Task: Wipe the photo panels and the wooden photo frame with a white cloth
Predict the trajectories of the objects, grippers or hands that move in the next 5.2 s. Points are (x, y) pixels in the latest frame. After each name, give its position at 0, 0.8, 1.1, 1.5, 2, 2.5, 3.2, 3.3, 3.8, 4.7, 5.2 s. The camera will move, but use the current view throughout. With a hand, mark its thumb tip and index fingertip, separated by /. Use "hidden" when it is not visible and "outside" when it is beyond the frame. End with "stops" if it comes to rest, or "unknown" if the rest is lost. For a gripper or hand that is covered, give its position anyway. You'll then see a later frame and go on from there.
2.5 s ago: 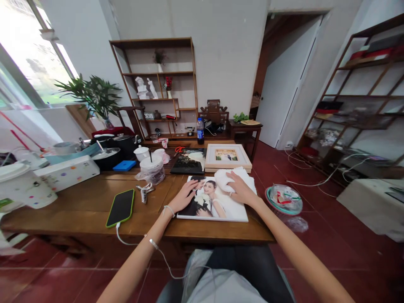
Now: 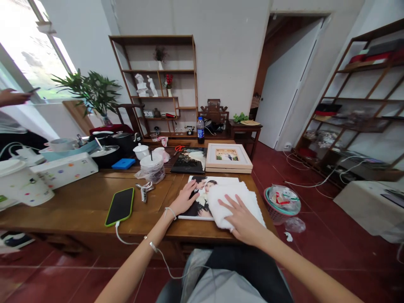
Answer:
white cloth: (234, 205) (229, 191) (224, 203) (229, 181) (224, 200) (224, 190) (221, 180) (220, 183) (218, 200) (212, 210) (208, 185)
left hand: (199, 194)/(200, 184) (198, 194)/(200, 185) (199, 194)/(200, 185) (199, 194)/(200, 185) (198, 194)/(200, 185) (196, 192)/(200, 185) (193, 192)/(200, 185) (193, 191)/(200, 185) (194, 192)/(200, 185) (192, 191)/(197, 182) (190, 189)/(193, 177)
right hand: (234, 227)/(223, 223) (227, 208)/(218, 201) (225, 224)/(214, 217) (226, 194)/(217, 189) (221, 220)/(211, 212) (218, 209)/(209, 202) (217, 193)/(208, 188) (215, 199)/(207, 193) (212, 220)/(202, 212) (208, 235)/(198, 227) (202, 200)/(194, 195)

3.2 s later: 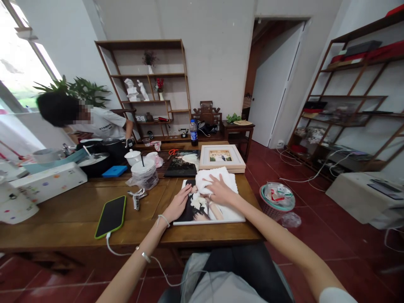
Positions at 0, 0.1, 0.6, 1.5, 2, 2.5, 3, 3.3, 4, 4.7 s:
white cloth: (215, 182) (215, 185) (212, 202) (207, 212) (202, 187) (225, 195) (231, 188) (231, 212) (232, 192) (225, 182)
left hand: (188, 195)/(194, 188) (188, 195)/(194, 188) (189, 196)/(195, 188) (186, 195)/(192, 185) (184, 193)/(187, 181) (192, 196)/(195, 188) stops
right hand: (211, 195)/(202, 190) (210, 201)/(201, 196) (207, 223)/(197, 215) (203, 238)/(193, 230) (197, 203)/(189, 198) (231, 212)/(218, 210) (231, 204)/(220, 199) (240, 237)/(225, 236) (233, 209)/(221, 205) (223, 196)/(216, 192)

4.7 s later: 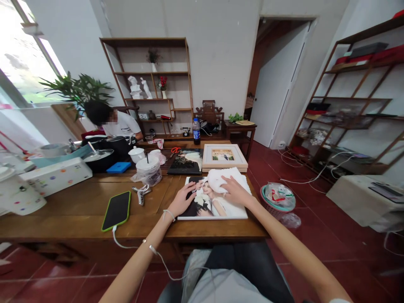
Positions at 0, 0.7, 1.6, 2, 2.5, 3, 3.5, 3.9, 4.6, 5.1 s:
white cloth: (227, 181) (231, 185) (229, 187) (230, 182) (230, 199) (228, 183) (230, 197) (229, 180) (225, 186) (227, 192)
right hand: (225, 194)/(219, 190) (230, 196)/(224, 193) (231, 201)/(223, 198) (228, 193)/(221, 188) (232, 219)/(222, 217) (226, 194)/(219, 189) (230, 217)/(222, 213) (226, 187)/(219, 184) (222, 201)/(216, 198) (229, 211)/(219, 208)

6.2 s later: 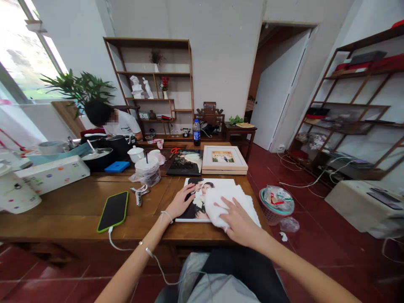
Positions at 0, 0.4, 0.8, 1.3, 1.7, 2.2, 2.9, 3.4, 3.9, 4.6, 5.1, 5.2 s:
white cloth: (230, 207) (227, 199) (226, 183) (228, 205) (225, 183) (228, 211) (226, 191) (223, 202) (222, 186) (221, 187) (223, 209) (222, 217)
right hand: (229, 228)/(218, 223) (225, 216)/(216, 211) (225, 196)/(217, 191) (231, 227)/(219, 223) (222, 194)/(215, 189) (228, 232)/(219, 228) (223, 207)/(215, 202) (223, 223)/(213, 218) (218, 200)/(209, 196) (214, 204)/(210, 197) (217, 232)/(208, 224) (218, 243)/(209, 234)

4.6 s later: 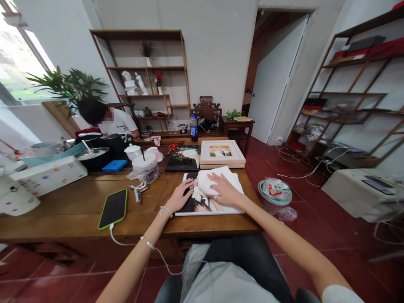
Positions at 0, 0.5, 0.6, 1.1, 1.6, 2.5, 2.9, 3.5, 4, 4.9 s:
white cloth: (219, 181) (222, 202) (221, 210) (220, 177) (221, 208) (217, 197) (214, 195) (204, 195) (220, 186) (234, 179)
left hand: (194, 190)/(196, 183) (194, 189)/(197, 184) (194, 189)/(197, 183) (194, 189)/(197, 183) (194, 189)/(197, 183) (191, 188)/(196, 183) (190, 188)/(197, 182) (185, 188)/(190, 175) (194, 191)/(196, 182) (193, 189)/(196, 182)
right hand: (213, 197)/(209, 192) (217, 224)/(208, 217) (218, 234)/(209, 227) (215, 187)/(209, 183) (218, 231)/(210, 226) (211, 220)/(203, 214) (213, 215)/(203, 210) (201, 213)/(193, 209) (214, 193)/(212, 190) (227, 177)/(226, 174)

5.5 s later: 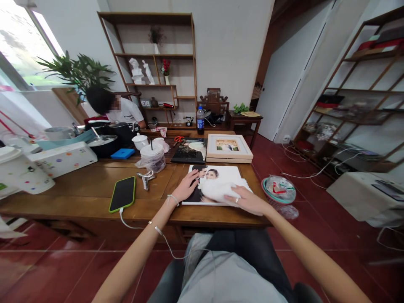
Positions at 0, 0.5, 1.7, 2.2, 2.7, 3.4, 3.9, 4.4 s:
white cloth: (225, 189) (235, 173) (235, 186) (233, 175) (234, 189) (211, 200) (244, 194) (245, 202)
right hand: (225, 198)/(223, 195) (233, 184)/(227, 181) (237, 204)/(225, 200) (232, 188)/(224, 182) (232, 210)/(221, 204) (192, 217)/(189, 205) (232, 204)/(225, 196) (237, 219)/(227, 214)

